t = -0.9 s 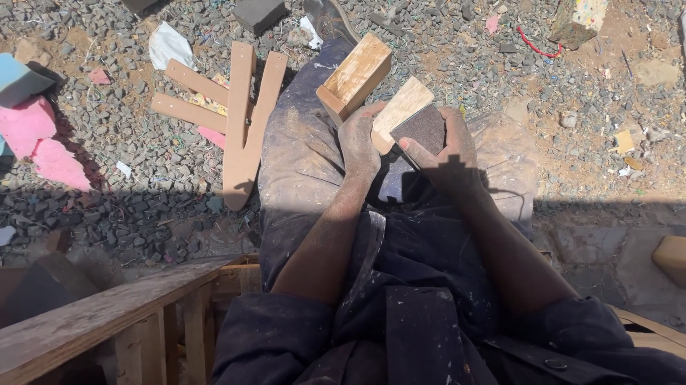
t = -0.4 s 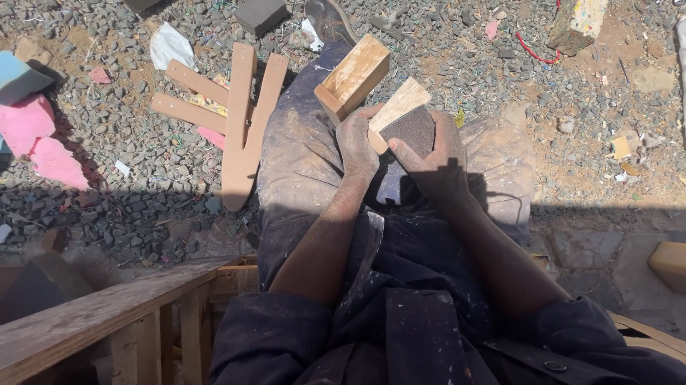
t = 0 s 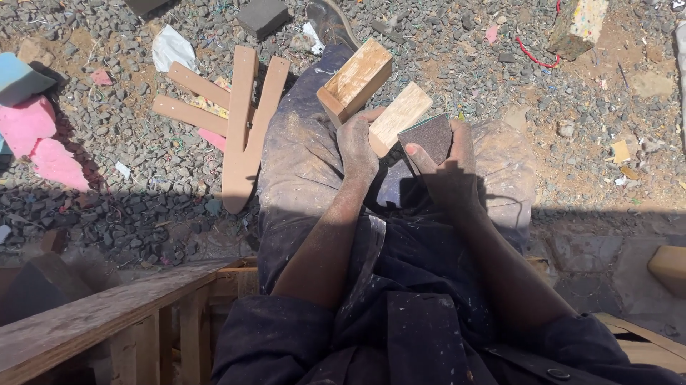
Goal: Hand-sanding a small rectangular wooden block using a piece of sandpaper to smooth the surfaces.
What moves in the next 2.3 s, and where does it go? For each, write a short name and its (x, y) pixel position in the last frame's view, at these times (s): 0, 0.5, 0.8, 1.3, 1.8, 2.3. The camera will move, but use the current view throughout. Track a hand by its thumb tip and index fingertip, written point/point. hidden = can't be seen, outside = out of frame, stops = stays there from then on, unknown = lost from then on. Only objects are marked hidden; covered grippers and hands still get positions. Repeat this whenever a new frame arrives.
dark gray sandpaper piece: (428, 141) (449, 123) (463, 121) (474, 100) (433, 121) (412, 142)
right hand: (404, 149)/(438, 127) (430, 113)/(458, 107) (440, 124)/(490, 104) (456, 103)/(491, 73) (417, 127)/(444, 92) (398, 152)/(418, 117)

